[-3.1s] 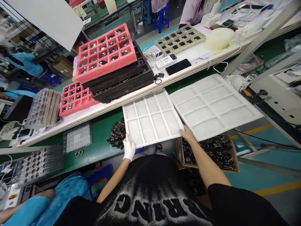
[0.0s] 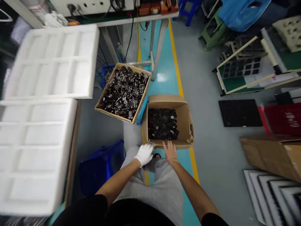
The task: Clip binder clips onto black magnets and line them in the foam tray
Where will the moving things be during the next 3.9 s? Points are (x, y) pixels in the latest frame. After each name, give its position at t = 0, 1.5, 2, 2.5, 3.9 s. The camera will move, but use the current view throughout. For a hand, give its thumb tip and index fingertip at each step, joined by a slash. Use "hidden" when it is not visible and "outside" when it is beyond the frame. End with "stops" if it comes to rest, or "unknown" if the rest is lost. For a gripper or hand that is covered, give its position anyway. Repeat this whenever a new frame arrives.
handful of black round magnets: hidden hidden (162, 137) (164, 133) (5, 192)
left hand: (153, 156)/(154, 149) (156, 134)/(155, 135) (160, 137)/(158, 136) (166, 125)/(167, 128) unknown
right hand: (167, 152)/(164, 145) (165, 133)/(166, 134) unknown

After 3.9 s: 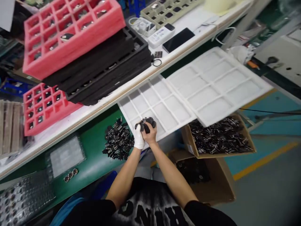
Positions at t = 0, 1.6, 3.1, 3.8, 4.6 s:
handful of black round magnets: hidden hidden hidden (184, 153) (145, 121)
right hand: (144, 128)/(144, 123) (159, 161)/(159, 149) unknown

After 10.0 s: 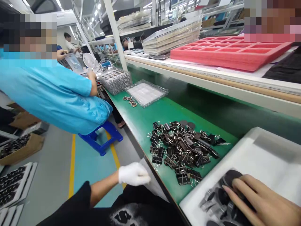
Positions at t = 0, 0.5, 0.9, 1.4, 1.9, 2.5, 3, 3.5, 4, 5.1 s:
round metal watch case: (126, 99) (130, 101) (133, 103) (144, 109) (148, 116) (217, 133) (236, 141) outside outside outside
black round magnet: hidden hidden hidden hidden hidden (232, 173) (231, 145) (287, 159) (280, 156) (290, 161)
black binder clip: hidden hidden hidden hidden hidden hidden hidden hidden (256, 125) (240, 145)
cluster of round metal watch cases: (132, 102) (132, 102) (136, 110) (147, 119) (149, 120) (147, 110) stops
left hand: (151, 181)/(144, 184) (128, 96)/(126, 94) (137, 105)/(136, 103) (146, 113)/(144, 107) (148, 124)/(151, 120) (207, 144)/(216, 137) (220, 154)/(229, 145) (248, 123)/(220, 123) (260, 130)/(246, 128) (229, 147)/(209, 135)

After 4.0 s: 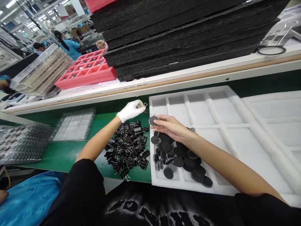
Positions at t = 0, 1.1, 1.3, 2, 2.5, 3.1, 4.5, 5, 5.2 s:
round metal watch case: (154, 121) (152, 124) (150, 124) (160, 115) (144, 128) (136, 154) (141, 137) (143, 132) (150, 123)
black round magnet: (154, 121) (153, 124) (151, 124) (162, 115) (148, 128) (140, 157) (145, 135) (147, 132) (152, 121)
black binder clip: (143, 107) (141, 129) (144, 127) (162, 121) (152, 135) (141, 162) (138, 128) (147, 127) (150, 127)
black binder clip: hidden hidden hidden hidden (134, 123) (127, 146) (137, 132) (146, 125) (144, 124)
left hand: (146, 108)/(143, 110) (139, 134)/(128, 137) (140, 132)/(132, 139) (142, 124)/(134, 125) (129, 121)/(122, 129) (121, 149)/(121, 154) (139, 138)/(129, 140) (145, 133)/(133, 136) (142, 130)/(129, 133)
right hand: (152, 120)/(152, 120) (151, 126)/(151, 125) (150, 123)/(149, 123) (159, 111)/(160, 114) (142, 129)/(140, 128) (138, 158)/(135, 157) (139, 138)/(141, 141) (143, 133)/(145, 138) (147, 124)/(150, 127)

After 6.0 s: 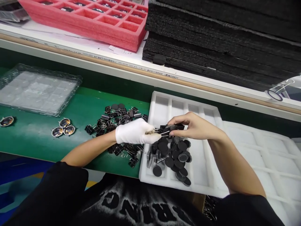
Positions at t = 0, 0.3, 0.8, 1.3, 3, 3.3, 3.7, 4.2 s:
round metal watch case: (177, 129) (166, 120) (170, 103) (164, 96) (163, 98) stops
black round magnet: (177, 127) (174, 115) (171, 103) (165, 95) (163, 97) stops
black binder clip: (181, 127) (177, 116) (174, 104) hidden (166, 99) stops
black binder clip: (165, 131) (157, 121) (161, 103) (159, 95) (159, 98) stops
cluster of round metal watch cases: (63, 128) (63, 128) (63, 128) (63, 128) (63, 128) (67, 132) (69, 127) (84, 117)
round metal watch case: (7, 121) (7, 121) (7, 121) (7, 121) (52, 130) hidden hidden hidden
left hand: (159, 137)/(142, 135) (157, 112)/(150, 131) (145, 117)/(141, 109) (136, 119)/(134, 117) (51, 128)/(57, 123) (79, 136)/(69, 125) (74, 130)/(67, 127) (78, 113)/(76, 110)
right hand: (169, 134)/(168, 132) (166, 123)/(161, 122) (162, 105)/(162, 105) (160, 95)/(164, 95) unknown

